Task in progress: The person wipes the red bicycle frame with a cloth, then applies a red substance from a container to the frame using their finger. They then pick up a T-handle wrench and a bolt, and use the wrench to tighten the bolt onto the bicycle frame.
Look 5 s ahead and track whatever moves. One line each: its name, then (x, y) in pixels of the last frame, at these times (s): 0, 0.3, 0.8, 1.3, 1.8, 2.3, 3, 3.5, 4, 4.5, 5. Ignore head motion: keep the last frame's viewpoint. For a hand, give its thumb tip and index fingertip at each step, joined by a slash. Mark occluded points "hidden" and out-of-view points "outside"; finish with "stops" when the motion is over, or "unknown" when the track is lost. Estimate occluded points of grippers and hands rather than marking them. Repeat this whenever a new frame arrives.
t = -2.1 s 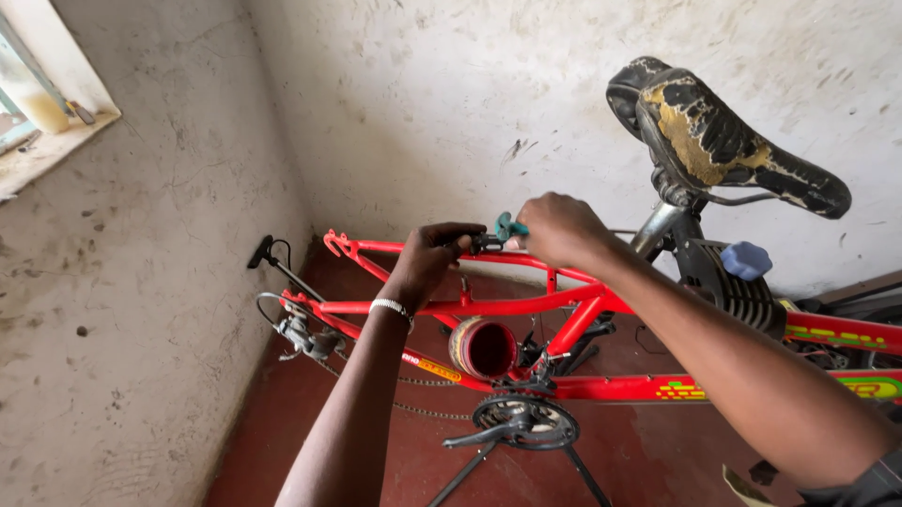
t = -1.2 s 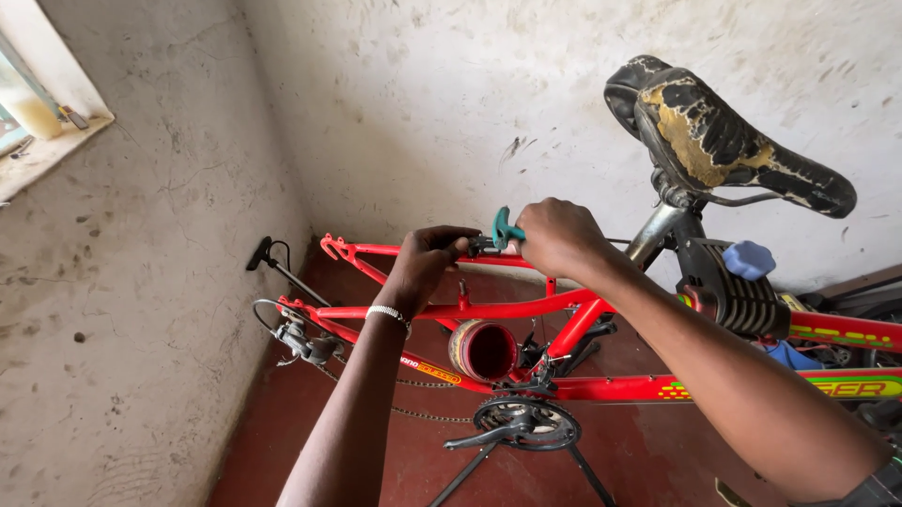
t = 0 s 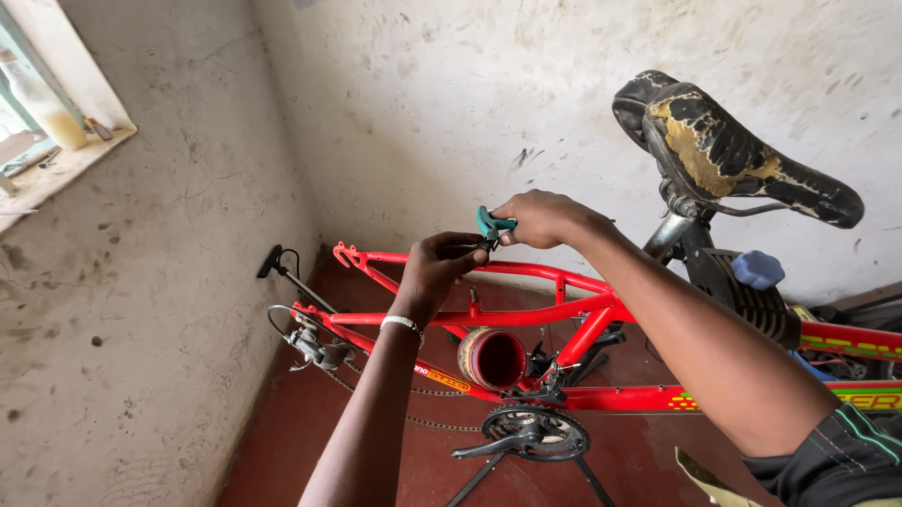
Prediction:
teal T-handle wrench: (499, 224) (494, 197) (521, 197) (463, 243) (447, 272) (429, 276) (403, 278) stops
black brake arm with metal bracket: (486, 242) (476, 237) (471, 228) stops
small metal bolt: hidden hidden hidden hidden hidden (453, 217) (484, 240) stops
left hand: (490, 257)/(481, 238) (489, 253)/(473, 242) (407, 215)/(422, 226) (417, 201)/(452, 194) (391, 242)/(428, 221) (380, 245)/(407, 239) (359, 233)/(381, 254) (361, 231)/(386, 252) (368, 230)/(392, 254) stops
right hand: (498, 242)/(496, 232) (491, 214)/(496, 214) (504, 187)/(488, 191) (448, 231)/(431, 235) (450, 264)/(433, 255) (454, 213)/(455, 207) (482, 236)/(475, 231) (491, 237)/(480, 231) (470, 234)/(499, 235) (468, 236)/(491, 236) (474, 237)/(483, 233)

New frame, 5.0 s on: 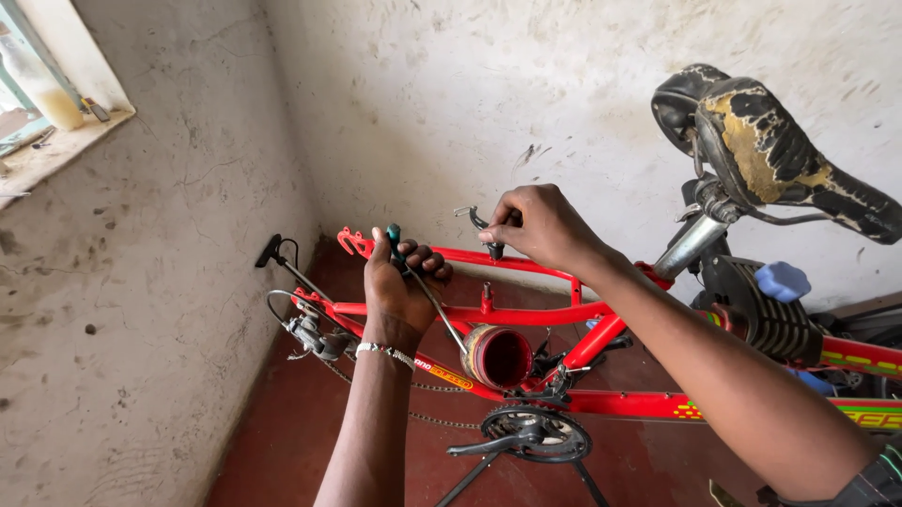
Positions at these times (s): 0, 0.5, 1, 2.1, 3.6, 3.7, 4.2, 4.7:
teal T-handle wrench: (416, 277) (420, 271) (495, 150) (504, 135) (489, 145) (495, 140) (497, 143) (487, 140)
left hand: (375, 229)/(404, 249) (366, 238)/(408, 238) (421, 217)/(444, 226) (498, 230)/(496, 227) (497, 233)/(495, 223) (497, 233)/(495, 222) (500, 231)/(497, 223) (503, 230)/(503, 228)
right hand: (488, 238)/(497, 234) (425, 287)/(429, 280) (489, 174)/(483, 159) (502, 155)/(494, 158) (483, 179)/(497, 174) (485, 179)/(499, 173) (482, 183)/(494, 177) (486, 153)/(503, 86)

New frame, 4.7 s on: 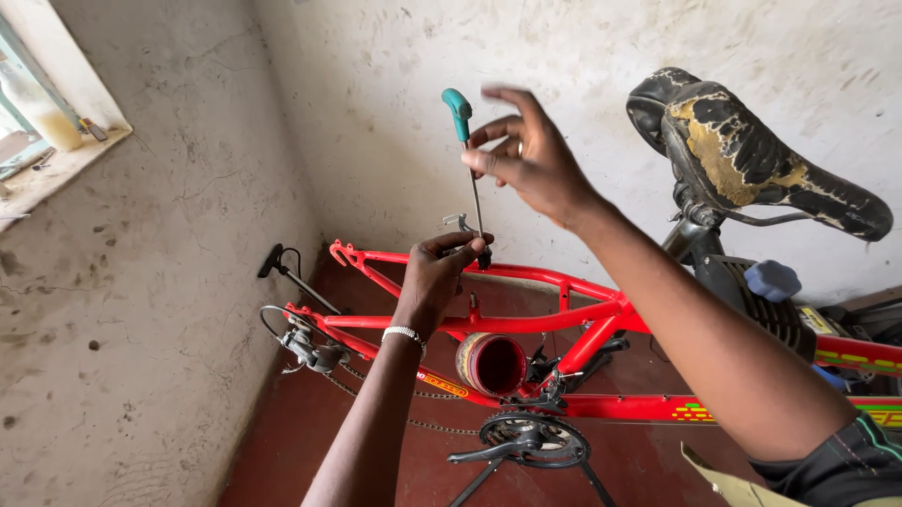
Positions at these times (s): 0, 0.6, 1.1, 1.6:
right hand: (467, 163)/(483, 97) (451, 114)/(470, 104) (501, 124)/(465, 104) (480, 111)/(441, 105)

